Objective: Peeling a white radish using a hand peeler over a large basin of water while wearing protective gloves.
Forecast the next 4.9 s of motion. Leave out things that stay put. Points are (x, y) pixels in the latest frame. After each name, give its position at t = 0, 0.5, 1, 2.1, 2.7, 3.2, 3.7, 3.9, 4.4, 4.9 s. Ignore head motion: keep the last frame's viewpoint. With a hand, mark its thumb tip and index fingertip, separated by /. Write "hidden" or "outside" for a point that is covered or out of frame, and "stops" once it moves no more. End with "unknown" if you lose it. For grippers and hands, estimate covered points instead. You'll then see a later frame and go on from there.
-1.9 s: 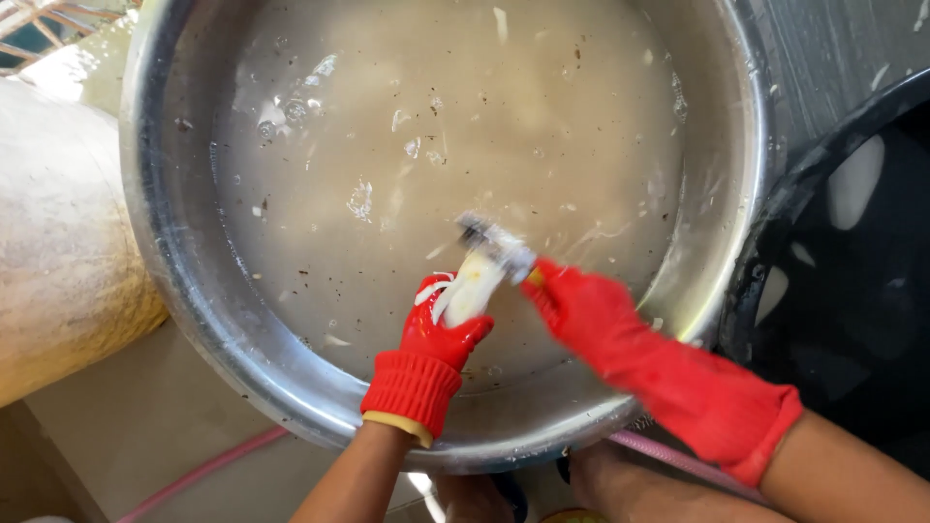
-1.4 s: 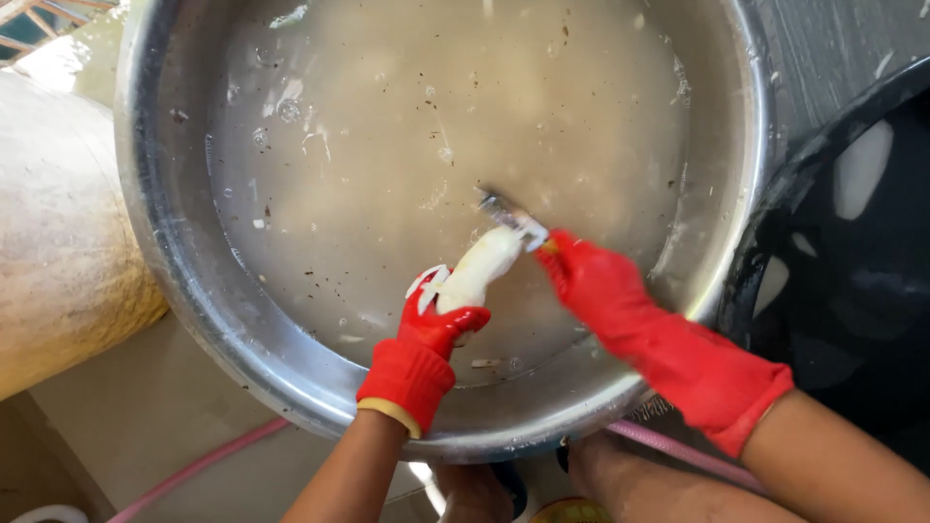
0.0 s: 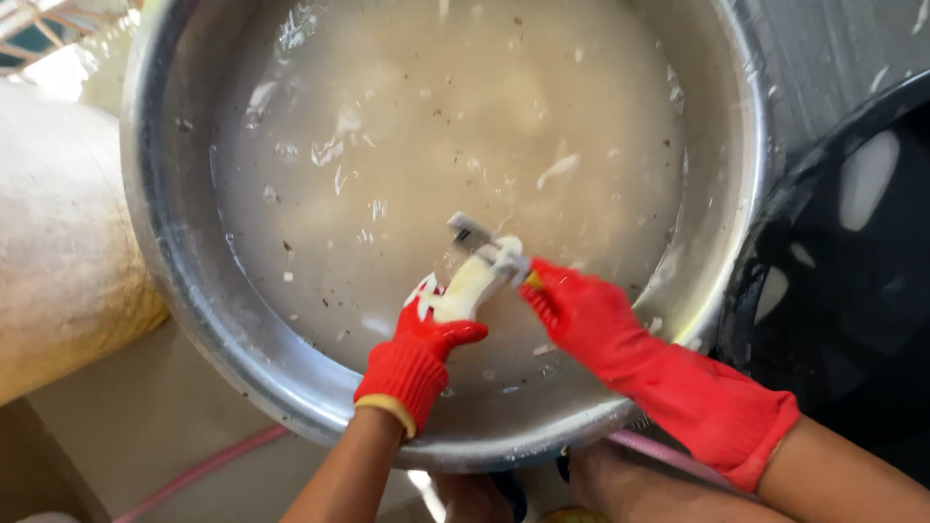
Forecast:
white radish: (474, 280) (472, 290) (464, 281) (477, 337) (490, 282) (458, 249) (461, 317) (468, 325) (470, 329) (469, 320)
yellow-handled metal peeler: (497, 254) (485, 265) (471, 294) (494, 292) (467, 310) (530, 276) (504, 273) (490, 280) (479, 291) (463, 295)
left hand: (482, 349)/(461, 312) (461, 351)/(451, 315) (469, 323)/(453, 304) (491, 350)/(475, 336) (496, 345)/(476, 326) (483, 282)/(438, 264) (445, 264)/(473, 289) (478, 309)/(470, 283) (479, 352)/(473, 271) (488, 364)/(458, 274)
right hand: (523, 287)/(525, 277) (515, 294)/(528, 288) (504, 319)/(513, 307) (518, 313)/(520, 295) (508, 318)/(511, 307) (544, 293)/(553, 292) (531, 308)/(527, 293) (517, 315)/(520, 292) (512, 320)/(510, 288) (496, 312)/(504, 295)

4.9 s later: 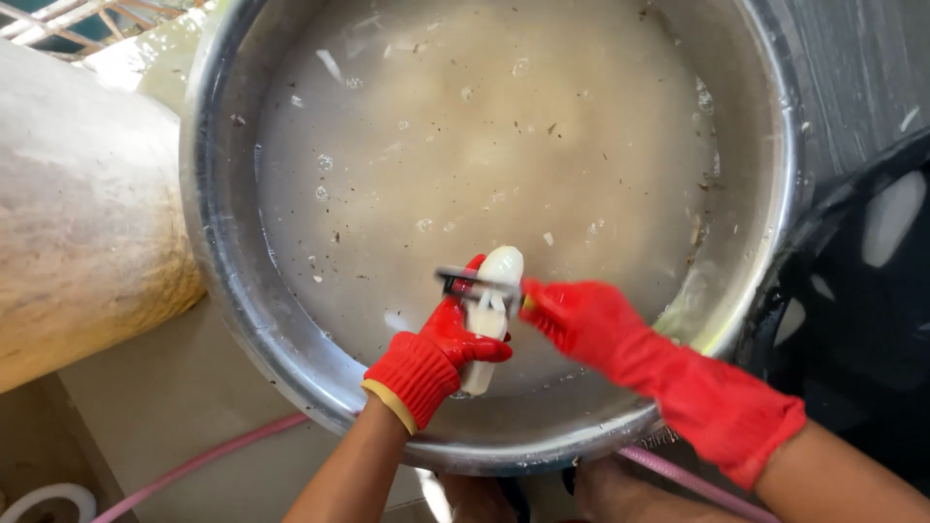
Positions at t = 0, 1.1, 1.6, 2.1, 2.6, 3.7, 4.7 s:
white radish: (490, 317) (502, 296) (497, 295) (500, 293) (502, 289) (489, 284) (473, 303)
yellow-handled metal peeler: (487, 292) (502, 285) (559, 232) (510, 262) (502, 282) (518, 252) (492, 289)
left hand: (507, 360)/(481, 271) (525, 322)/(497, 257) (520, 345)/(492, 281) (500, 329)/(493, 285) (482, 320)/(478, 281) (500, 298)/(491, 270) (500, 322)/(495, 281)
right hand: (519, 310)/(527, 295) (541, 306)/(544, 286) (574, 277)/(581, 259) (551, 292)/(557, 270) (541, 305)/(546, 282) (547, 298)/(543, 279) (530, 314)/(526, 293)

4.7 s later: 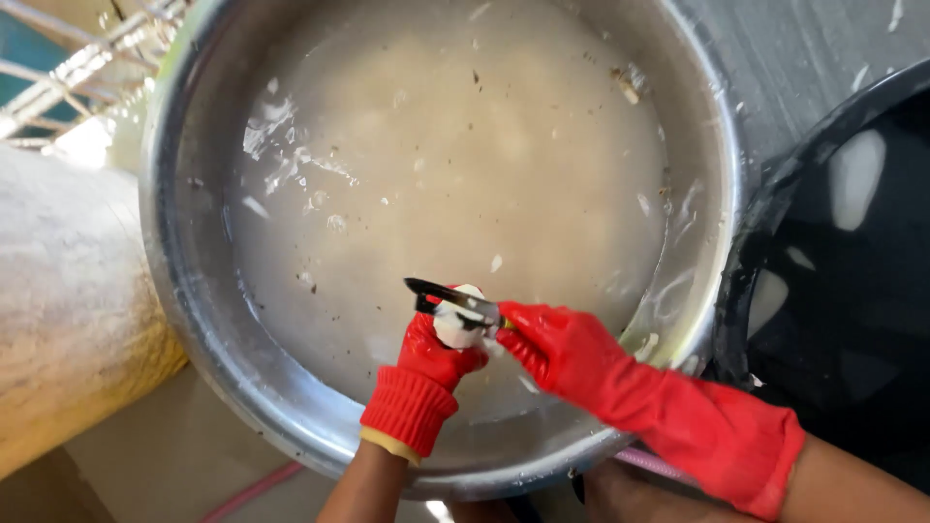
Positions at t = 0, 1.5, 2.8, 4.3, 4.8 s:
white radish: (459, 320) (475, 307) (445, 316) (462, 289) (450, 323)
yellow-handled metal peeler: (465, 307) (472, 293) (489, 299) (479, 312) (508, 272)
left hand: (489, 335)/(479, 295) (505, 365)/(463, 300) (458, 339)/(447, 296) (474, 356)/(438, 305) (458, 326)/(427, 318)
right hand: (505, 328)/(501, 307) (512, 302)/(515, 290) (523, 315)/(527, 296) (516, 328)/(523, 311) (533, 297)/(535, 289)

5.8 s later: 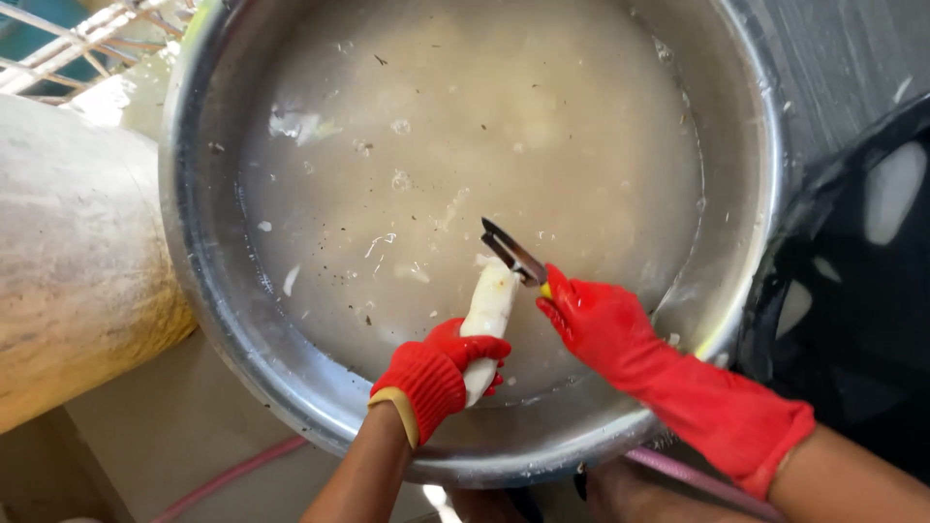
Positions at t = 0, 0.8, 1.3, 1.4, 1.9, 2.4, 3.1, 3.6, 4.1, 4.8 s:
white radish: (487, 323) (485, 300) (493, 281) (488, 293) (480, 297) (484, 300) (473, 312) (475, 321) (502, 319) (474, 316)
yellow-handled metal peeler: (520, 261) (539, 223) (488, 274) (518, 227) (490, 283) (533, 197) (480, 310) (506, 278) (530, 309) (482, 320)
left hand: (511, 347)/(498, 345) (509, 337)/(480, 320) (493, 352)/(473, 321) (496, 349)/(474, 319) (506, 332)/(484, 315) (499, 343)/(473, 321) (488, 330)/(473, 305) (484, 339)/(488, 331) (463, 380)/(489, 329) (471, 366)/(459, 350)
right hand: (542, 299)/(548, 269) (556, 263)/(566, 245) (523, 282)/(530, 265) (543, 263)/(552, 240) (530, 290)/(534, 267) (555, 246)/(561, 222) (514, 319)/(519, 300) (545, 287)/(546, 268) (512, 308)/(518, 297) (518, 336)/(528, 320)

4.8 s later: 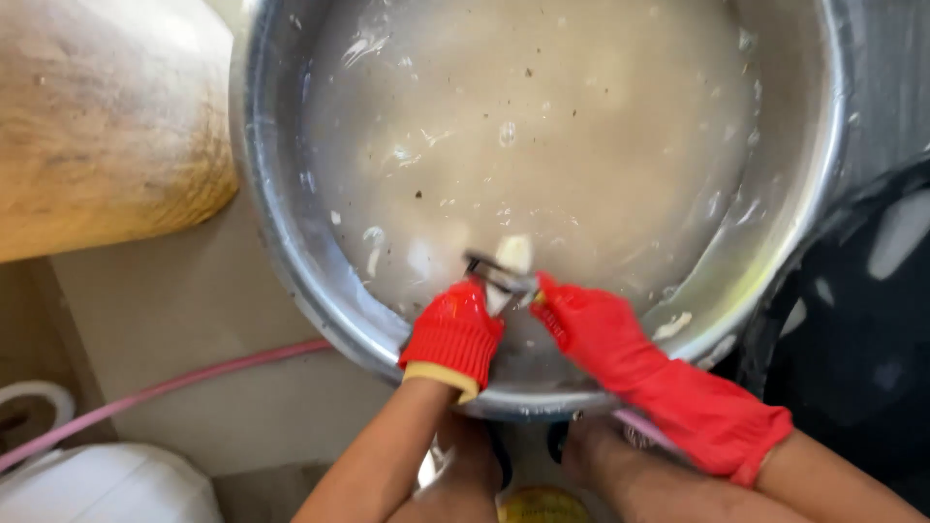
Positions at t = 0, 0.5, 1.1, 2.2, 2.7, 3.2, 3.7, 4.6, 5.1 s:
white radish: (506, 273) (503, 276) (512, 264) (523, 291) (496, 255) (518, 274) (523, 271) (501, 254) (516, 268)
yellow-handled metal peeler: (509, 280) (531, 234) (562, 215) (574, 249) (572, 232) (578, 230) (546, 283) (553, 240) (555, 241)
left hand: (494, 318)/(482, 302) (496, 315)/(489, 293) (495, 313)/(487, 305) (525, 311)/(500, 271) (514, 296)/(473, 284) (531, 345)/(507, 300) (522, 347)/(528, 288) (508, 306)/(492, 263) (536, 293)/(505, 251)
right hand: (542, 302)/(551, 291) (551, 274)/(558, 259) (575, 257)/(584, 234) (566, 253)/(556, 252) (577, 270)/(578, 266) (589, 269)/(597, 259) (542, 284)/(568, 259) (569, 275)/(578, 263) (573, 268)/(581, 245)

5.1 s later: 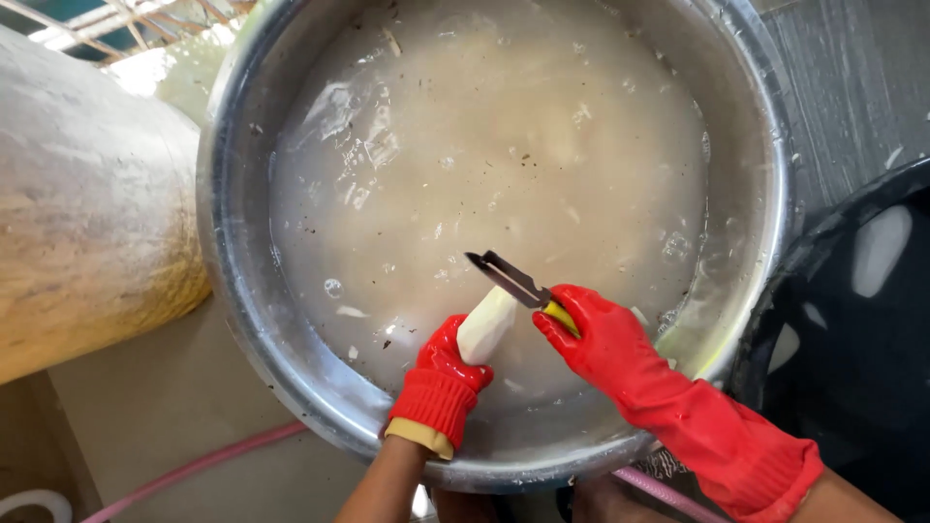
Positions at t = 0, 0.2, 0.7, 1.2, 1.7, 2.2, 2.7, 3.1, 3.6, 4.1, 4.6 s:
yellow-handled metal peeler: (523, 289) (515, 283) (521, 278) (497, 317) (535, 261) (487, 323) (537, 269) (540, 269) (558, 266) (535, 287) (545, 286)
left hand: (505, 349)/(473, 307) (499, 360)/(469, 316) (502, 347)/(476, 302) (507, 342)/(483, 299) (488, 369)/(476, 331) (503, 382)/(478, 333) (514, 366)/(471, 313) (488, 374)/(461, 321) (482, 381)/(488, 351) (500, 363)/(492, 334) (476, 307)/(457, 309)
right hand: (544, 315)/(550, 289) (540, 320)/(544, 286) (542, 318)/(546, 302) (538, 331)/(535, 315) (548, 295)/(555, 275) (525, 337)/(534, 322) (561, 304)/(569, 283) (554, 317)/(562, 297) (568, 303)/(574, 295) (554, 327)/(551, 310) (563, 328)/(568, 306)

